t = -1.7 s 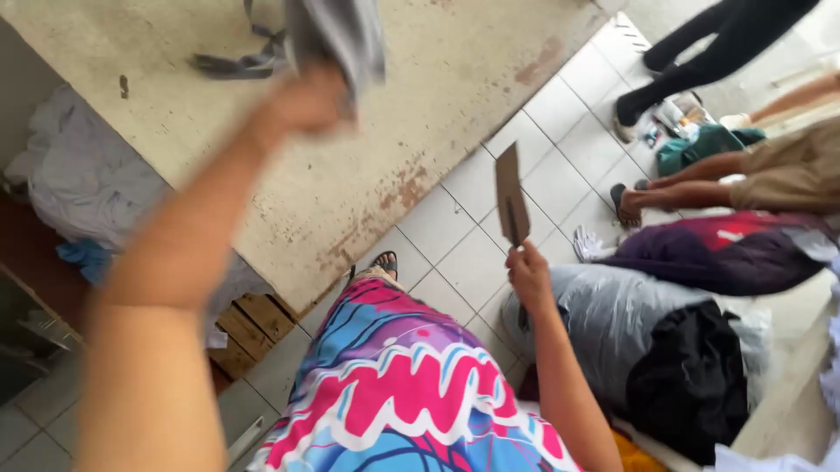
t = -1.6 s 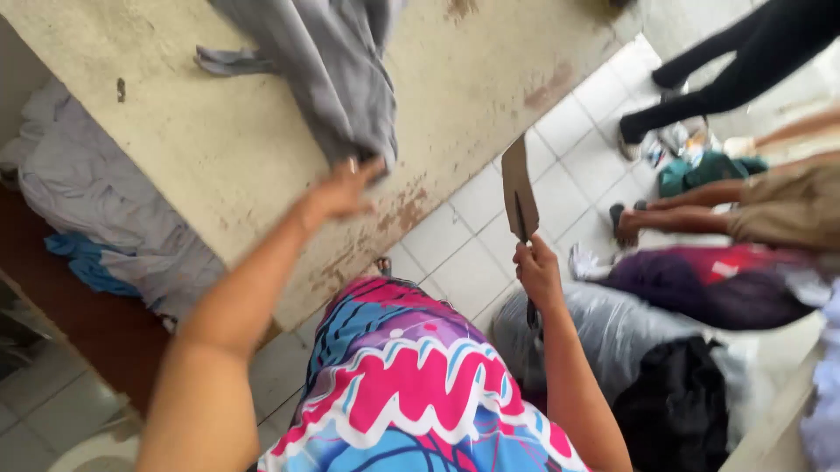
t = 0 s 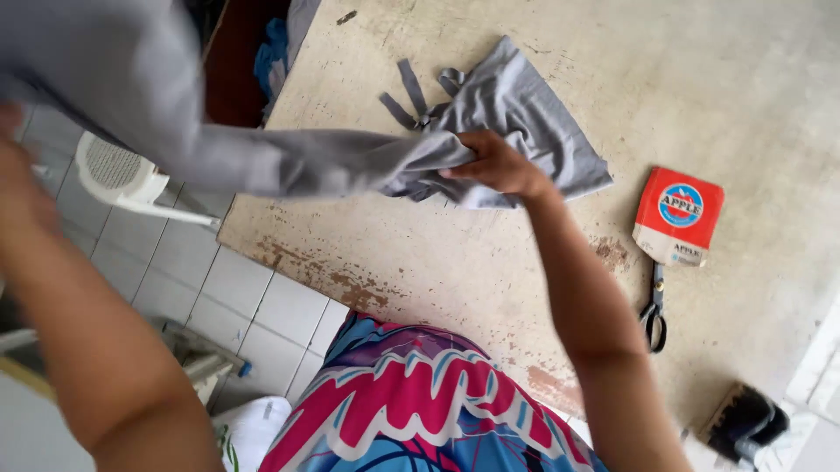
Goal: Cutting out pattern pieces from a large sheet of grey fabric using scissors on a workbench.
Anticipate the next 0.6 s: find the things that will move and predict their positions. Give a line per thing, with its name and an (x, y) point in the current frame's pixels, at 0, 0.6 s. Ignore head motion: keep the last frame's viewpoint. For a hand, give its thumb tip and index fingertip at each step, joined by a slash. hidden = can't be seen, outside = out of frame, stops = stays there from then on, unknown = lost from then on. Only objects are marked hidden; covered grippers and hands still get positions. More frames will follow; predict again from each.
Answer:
large grey fabric sheet: (354, 160) (405, 192)
right hand: (431, 175)/(429, 165) (412, 161)/(444, 155)

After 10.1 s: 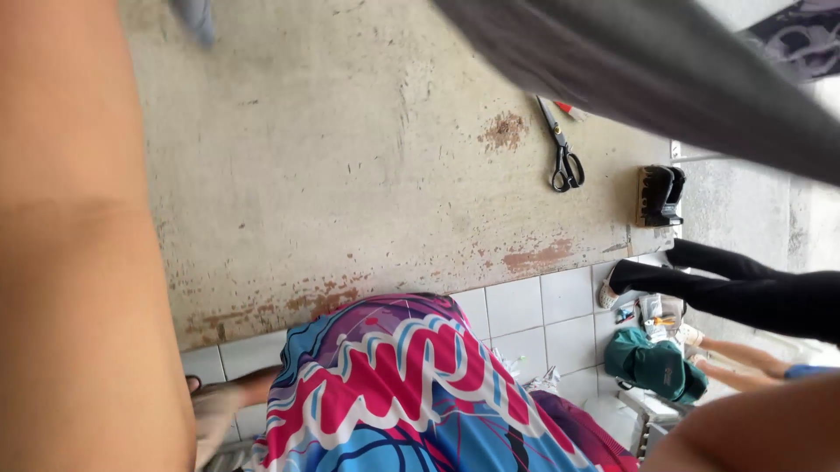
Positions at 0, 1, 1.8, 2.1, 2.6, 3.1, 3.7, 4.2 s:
large grey fabric sheet: (643, 72) (324, 120) (339, 185) (365, 134) (365, 134) (353, 143) (360, 129) (369, 137)
left hand: (213, 66)/(209, 39) (325, 215)/(262, 176) (263, 153)/(204, 113) (288, 77)/(232, 36) (216, 294)/(167, 287) (221, 344)/(192, 345) (204, 288)/(192, 298) (186, 288)/(185, 302)
right hand: (806, 418)/(795, 409) outside (429, 58)/(454, 24) (467, 29)/outside (453, 171)/(450, 138) (485, 134)/(484, 130) (474, 109)/(481, 109) (492, 102)/(503, 100)

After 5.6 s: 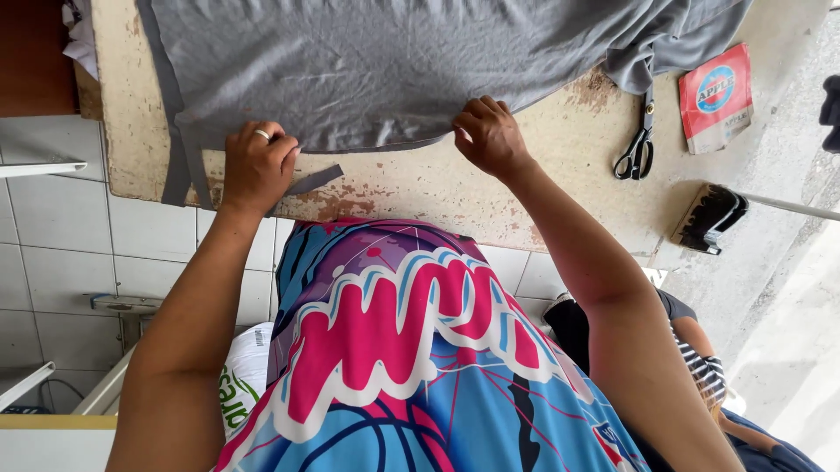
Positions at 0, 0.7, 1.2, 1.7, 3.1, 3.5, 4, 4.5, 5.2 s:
large grey fabric sheet: (407, 66) (393, 65) (399, 36) (393, 67) stops
black-handled scissors: (644, 131) (644, 131) (644, 131) hidden (286, 234) (211, 230) (171, 205) (163, 185) (146, 127)
narrow grey fabric strip: hidden hidden hidden hidden hidden hidden hidden (143, 122) (125, 104)
left hand: (295, 151)/(294, 147) (288, 152)/(280, 156) (326, 55)/outside outside (153, 27)/outside (162, 89)/(144, 34) (142, 146)/(131, 106) (153, 155)/(146, 152) (138, 154)/(134, 154)
right hand: (461, 131)/(461, 130) (460, 138)/(463, 138) outside (627, 79)/(642, 61) (297, 265)/(301, 271) (208, 264)/(213, 274) (152, 249)/(169, 230) (135, 222)/(160, 239) (133, 154)/(152, 186)

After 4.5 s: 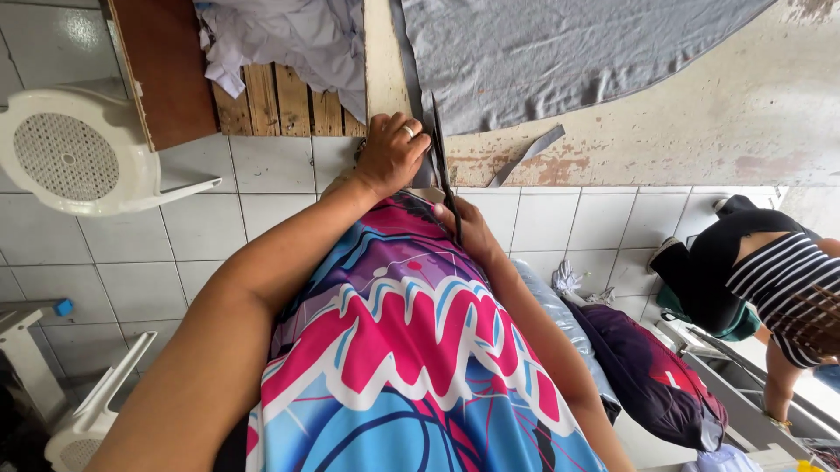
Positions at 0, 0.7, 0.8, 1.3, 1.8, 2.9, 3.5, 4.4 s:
black-handled scissors: (444, 173) (439, 121) (437, 104) (429, 66) (426, 7) (622, 71) (775, 82) (774, 78)
narrow grey fabric strip: (419, 118) (417, 102) (419, 98) (412, 84) (417, 86) (435, 139) (533, 127) outside
left hand: (424, 148)/(423, 146) (428, 148)/(420, 149) (429, 149)/(420, 151) (424, 154)/(422, 147) (423, 158)/(418, 152) (446, 181)/(436, 122) (564, 172)/(553, 165) outside
right hand: (429, 210)/(440, 224) (435, 147)/(439, 175) (432, 137)/(438, 165) (419, 92)/(436, 123) (412, 22)/(430, 66) (594, 102)/(598, 123) (755, 130)/(784, 104) outside

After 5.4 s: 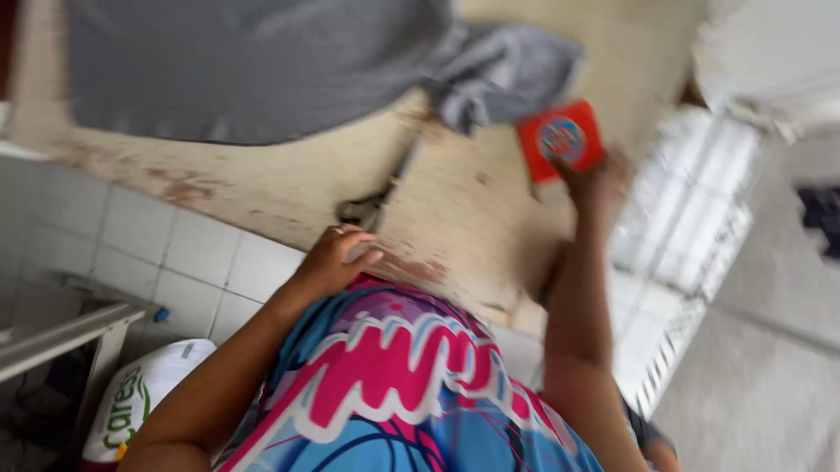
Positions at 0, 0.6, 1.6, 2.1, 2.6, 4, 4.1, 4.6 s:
black-handled scissors: (387, 190) (387, 190) (387, 190) (387, 190) (387, 190) (314, 222) (262, 233) (212, 164)
red and brown cardboard pattern: (560, 144) (551, 133) (165, 43) (155, 74) (163, 84) (157, 78) stops
left hand: (375, 251)/(370, 236) (147, 74)/(134, 29) (51, 88)/(25, 63) (54, 109)/(32, 80) (49, 110)/(39, 84) (143, 175)/(145, 137) (148, 177)/(149, 138) (150, 175)/(152, 138)
right hand: (551, 158)/(611, 144) (531, 148)/(541, 142) (159, 66)/(197, 41) (163, 80)/(172, 84) (164, 87)/(177, 87) (300, 247)/(306, 251) (260, 250)/(263, 259) (213, 190)/(232, 195)

